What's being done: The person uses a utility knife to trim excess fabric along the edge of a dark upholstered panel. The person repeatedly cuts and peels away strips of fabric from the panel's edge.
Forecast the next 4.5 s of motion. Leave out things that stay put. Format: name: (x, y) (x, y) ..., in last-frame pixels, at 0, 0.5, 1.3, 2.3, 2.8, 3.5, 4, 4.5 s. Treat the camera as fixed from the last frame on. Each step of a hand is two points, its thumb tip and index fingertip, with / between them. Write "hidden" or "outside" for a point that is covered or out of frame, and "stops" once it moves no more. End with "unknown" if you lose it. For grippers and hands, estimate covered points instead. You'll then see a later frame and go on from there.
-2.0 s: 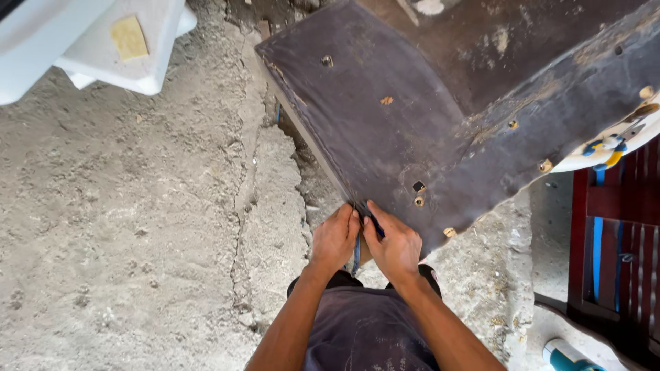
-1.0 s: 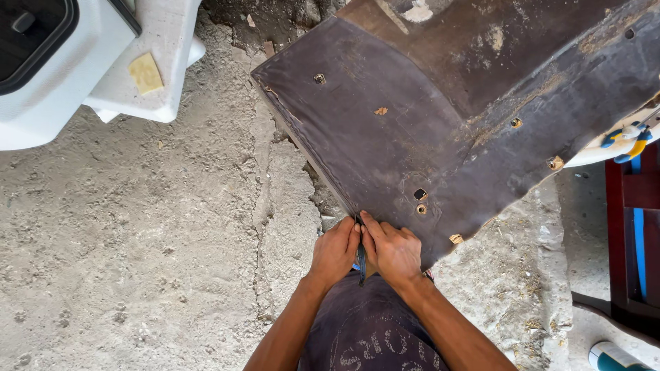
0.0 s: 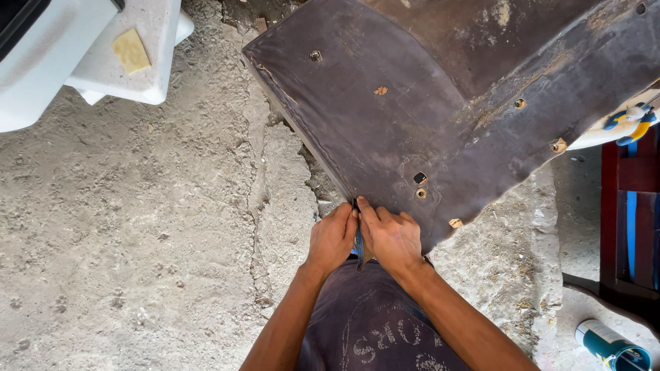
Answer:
blue-handled thread snips: (357, 207) (364, 217) (365, 218) (351, 195) (341, 178) (370, 212) (359, 215) (357, 210)
right hand: (361, 220)/(360, 200) (373, 222)/(370, 205) (366, 222)/(364, 197) (354, 203)/(351, 184) (340, 182)/(337, 163) (366, 219)/(365, 193) (365, 224)/(359, 202) (369, 220)/(364, 200)

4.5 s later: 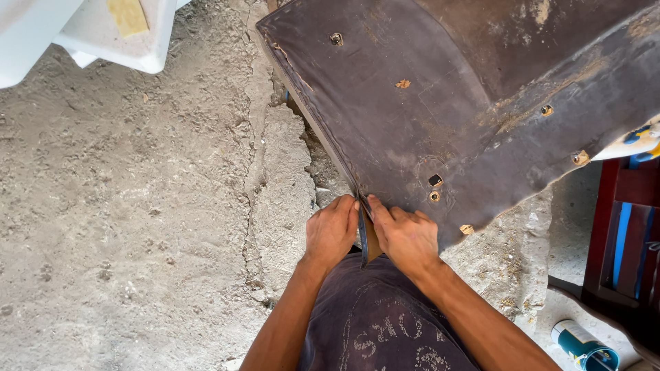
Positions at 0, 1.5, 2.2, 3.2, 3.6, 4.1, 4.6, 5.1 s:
blue-handled thread snips: (365, 206) (366, 206) (362, 200) (370, 207) (407, 214) (361, 203) (359, 201) (356, 195)
left hand: (356, 206)/(352, 210) (356, 207)/(352, 211) (355, 207)/(351, 213) (355, 209)/(352, 212) (372, 192)/(356, 202) (350, 200)/(344, 207) stops
right hand: (376, 217)/(373, 196) (374, 215)/(370, 195) (371, 210)/(368, 190) (380, 213)/(379, 195) (395, 222)/(415, 202) (367, 214)/(365, 191) (366, 214)/(363, 192) (363, 208)/(361, 188)

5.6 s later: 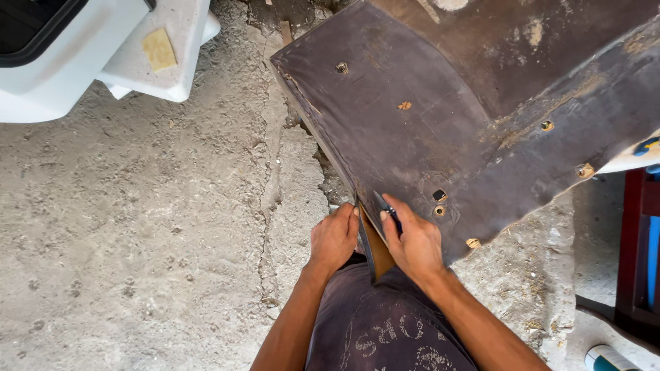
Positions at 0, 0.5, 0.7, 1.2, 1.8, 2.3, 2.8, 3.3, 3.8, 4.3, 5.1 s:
blue-handled thread snips: (390, 213) (384, 201) (369, 208) (361, 215) (358, 212) (363, 223) (364, 221) stops
right hand: (383, 217)/(386, 196) (382, 214)/(386, 189) (376, 209)/(367, 193) (368, 221)/(363, 230) (364, 215)/(356, 229) (368, 217)/(358, 232) (371, 218)/(360, 231) (368, 211)/(360, 225) stops

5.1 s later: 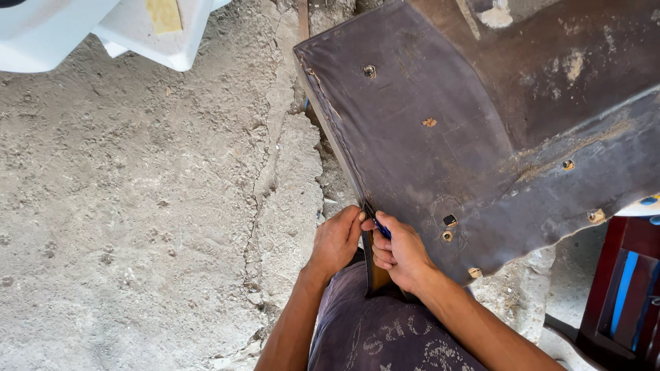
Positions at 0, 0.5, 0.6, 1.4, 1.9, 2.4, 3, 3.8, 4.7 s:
blue-handled thread snips: (377, 222) (373, 222) (372, 220) (374, 229) (372, 222) (376, 216) (377, 220) (388, 205) (370, 216)
right hand: (383, 214)/(369, 228) (379, 214)/(365, 228) (378, 213)/(365, 227) (378, 223)/(365, 235) (376, 218)/(368, 231) (380, 209)/(363, 220) (382, 211)/(365, 223) (389, 204)/(378, 215) (372, 209)/(365, 224)

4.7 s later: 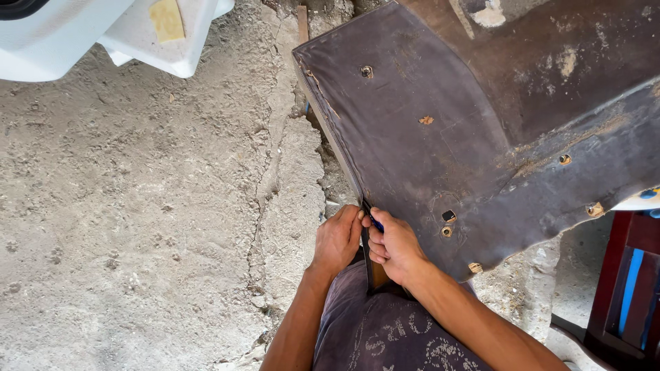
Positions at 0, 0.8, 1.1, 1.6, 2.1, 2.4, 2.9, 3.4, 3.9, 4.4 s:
blue-handled thread snips: (373, 217) (383, 211) (377, 215) (370, 202) (368, 198) (373, 195) (383, 191) (373, 215) (367, 208) (368, 207)
dark brown leather upholstery cover: (492, 153) (493, 158) (496, 158) (498, 153) (498, 153) (524, 169) (501, 149) (496, 151) stops
left hand: (358, 215)/(357, 217) (364, 208)/(357, 216) (365, 207)/(358, 213) (366, 206)/(360, 211) (365, 206)/(360, 210) (381, 231)/(381, 227) (371, 217)/(368, 219) (368, 213)/(364, 218) stops
right hand: (375, 211)/(369, 225) (377, 219)/(384, 189) (373, 220)/(380, 192) (373, 215)/(375, 191) (370, 210)/(373, 187) (365, 129)/(369, 106) (381, 200)/(384, 178) (379, 222)/(377, 205) (380, 226)/(373, 201) (374, 219)/(372, 198)

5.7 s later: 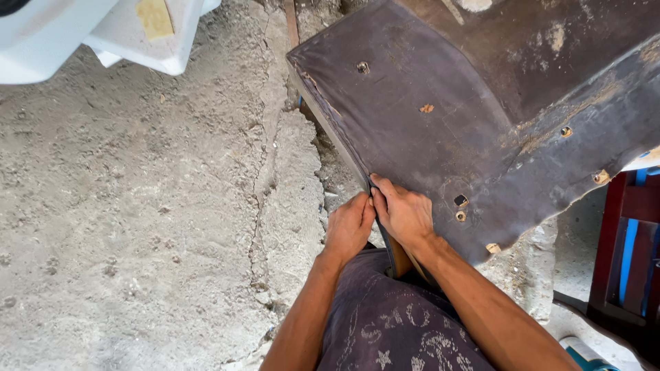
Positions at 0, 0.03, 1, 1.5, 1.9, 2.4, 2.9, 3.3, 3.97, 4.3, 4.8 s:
blue-handled thread snips: (373, 185) (374, 185) (371, 195) (421, 209) (485, 251) (471, 261) (454, 55) (436, 39) (379, 190) (379, 189) (370, 179)
dark brown leather upholstery cover: (494, 132) (496, 131) (493, 134) (498, 129) (484, 128) (487, 124) (446, 78) (466, 63) (492, 125) (502, 126) (495, 119)
left hand: (370, 204)/(367, 208) (370, 203)/(367, 208) (369, 208)/(365, 211) (384, 212)/(374, 218) (370, 208)/(361, 210) (371, 208)/(367, 210) (372, 212)/(369, 213) (360, 211)/(366, 211) (372, 196)/(369, 199) (374, 198)/(371, 194) (371, 185)/(368, 190)
right hand: (375, 192)/(374, 178) (378, 191)/(376, 177) (377, 202)/(373, 188) (416, 213)/(428, 197) (472, 240)/(480, 251) (455, 259)/(457, 274) (431, 60)/(432, 85) (419, 20)/(424, 40) (380, 191)/(384, 171) (376, 204)/(394, 181) (384, 186)/(391, 173)

